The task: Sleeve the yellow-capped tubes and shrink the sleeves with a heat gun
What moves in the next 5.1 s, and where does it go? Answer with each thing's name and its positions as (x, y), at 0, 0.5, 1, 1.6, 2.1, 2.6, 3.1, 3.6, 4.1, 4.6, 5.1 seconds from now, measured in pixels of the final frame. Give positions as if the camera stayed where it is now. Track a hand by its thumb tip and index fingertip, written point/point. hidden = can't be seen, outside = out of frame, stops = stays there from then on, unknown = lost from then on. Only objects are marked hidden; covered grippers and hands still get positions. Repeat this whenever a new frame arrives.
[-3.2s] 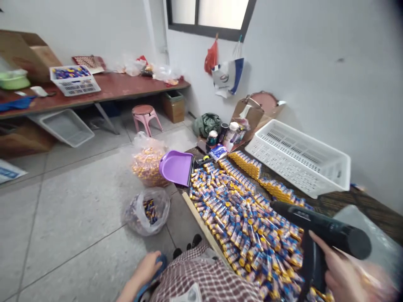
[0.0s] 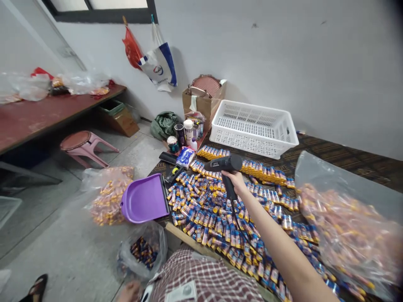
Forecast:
black heat gun: (226, 166) (243, 169) (274, 189) (278, 180) (274, 181) (253, 172) (247, 170) (249, 166) (251, 167) (236, 163) (220, 158)
right hand: (221, 172)/(224, 175) (236, 175)/(239, 178) (267, 194)/(270, 197) (271, 182)/(271, 186) (268, 183)/(269, 187) (248, 175)/(248, 178) (243, 173)/(243, 176) (244, 170)/(245, 173) (246, 171)/(248, 174) (231, 166)/(232, 169) (217, 162)/(219, 164)

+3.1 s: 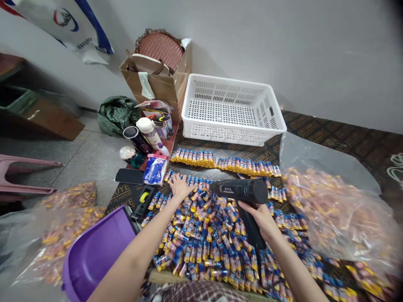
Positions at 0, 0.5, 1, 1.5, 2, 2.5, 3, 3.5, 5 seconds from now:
black heat gun: (244, 193) (246, 188) (248, 187) (227, 186) (203, 181) (192, 178) (230, 190) (274, 205) (334, 277)
left hand: (196, 185)/(187, 178) (203, 190)/(200, 184) (217, 209)/(217, 200) (196, 198)/(194, 194) (173, 213)/(176, 211) (169, 223)/(173, 220) (170, 223)/(173, 221) (173, 225)/(176, 222) (195, 289)/(195, 279)
right hand: (239, 202)/(238, 201) (240, 197)/(241, 197) (243, 197)/(244, 196) (222, 196)/(223, 194) (201, 192)/(203, 189) (188, 189)/(192, 188) (225, 202)/(227, 199) (268, 215)/(268, 215) outside/(317, 275)

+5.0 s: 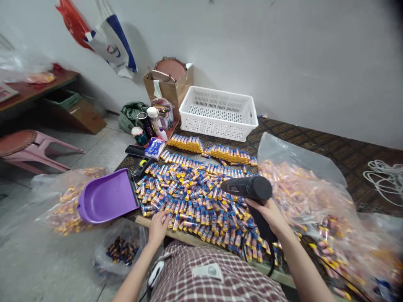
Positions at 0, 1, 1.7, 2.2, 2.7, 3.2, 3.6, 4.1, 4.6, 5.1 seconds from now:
black heat gun: (251, 190) (278, 192) (292, 195) (294, 180) (294, 151) (276, 135) (245, 125) (204, 116) (207, 117) (235, 120)
left hand: (167, 216)/(169, 214) (195, 241)/(193, 237) (194, 220)/(193, 218) (194, 217)/(192, 215) (197, 206)/(195, 206) (203, 193)/(201, 194) (200, 189)/(201, 190) (186, 188)/(188, 189) (184, 161)/(186, 162) (199, 140)/(195, 135)
right hand: (246, 200)/(245, 195) (272, 199)/(269, 194) (287, 203)/(284, 198) (289, 186)/(289, 187) (289, 154)/(291, 158) (274, 141)/(273, 144) (244, 130)/(242, 132) (203, 123)/(205, 125) (205, 123)/(206, 126) (232, 125)/(233, 128)

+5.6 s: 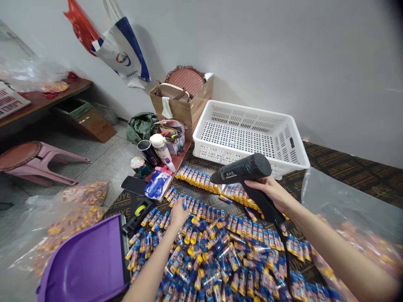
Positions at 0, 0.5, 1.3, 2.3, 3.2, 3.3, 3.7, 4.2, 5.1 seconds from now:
black heat gun: (246, 172) (212, 167) (264, 178) (261, 179) (218, 164) (213, 164) (204, 168) (223, 172) (242, 199)
left hand: (186, 209)/(185, 200) (163, 228)/(163, 222) (186, 178)/(192, 173) (204, 174)/(197, 166) (183, 210)/(183, 207) (180, 215)/(181, 212) (177, 225)/(179, 221) (177, 222)/(179, 219) (172, 211)/(173, 210)
right hand: (245, 182)/(245, 187) (210, 178)/(213, 176) (263, 190)/(262, 187) (259, 188)/(258, 191) (217, 174)/(217, 174) (212, 175)/(212, 174) (202, 179)/(203, 175) (220, 184)/(222, 183) (239, 212)/(239, 207)

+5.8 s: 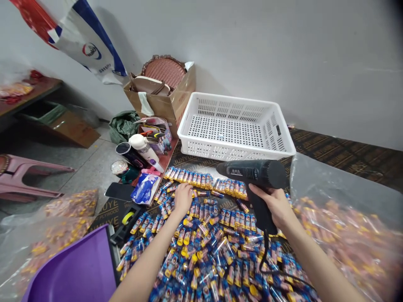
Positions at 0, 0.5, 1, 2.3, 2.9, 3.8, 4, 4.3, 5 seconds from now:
black heat gun: (256, 175) (265, 180) (245, 178) (213, 160) (190, 161) (235, 174) (250, 179) (272, 184) (259, 184)
left hand: (190, 190)/(194, 188) (208, 189)/(207, 191) (195, 186)/(195, 183) (178, 178)/(172, 168) (175, 208)/(173, 199) (172, 189)/(175, 186) (183, 176)/(188, 173) (205, 184)/(204, 179) (205, 189)/(205, 190)
right hand: (250, 186)/(250, 186) (261, 191)/(259, 190) (243, 189)/(241, 192) (211, 172)/(214, 170) (188, 172)/(190, 169) (232, 187)/(232, 182) (247, 192)/(248, 188) (268, 196)/(270, 195) (256, 194)/(255, 194)

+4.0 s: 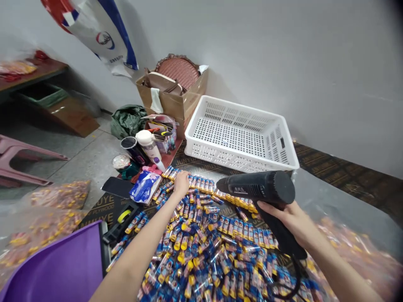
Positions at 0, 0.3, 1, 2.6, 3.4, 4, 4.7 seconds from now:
black heat gun: (261, 190) (283, 197) (269, 195) (249, 191) (195, 170) (222, 165) (215, 176)
left hand: (186, 178)/(192, 176) (208, 188)/(206, 183) (207, 193)/(206, 194) (174, 173)/(172, 172) (156, 227)/(159, 223) (160, 226)/(163, 223) (163, 207)/(165, 204)
right hand: (260, 203)/(258, 198) (280, 208)/(280, 207) (265, 205)/(263, 205) (244, 200)/(244, 203) (192, 182)/(192, 178) (218, 176)/(220, 178) (212, 188)/(213, 186)

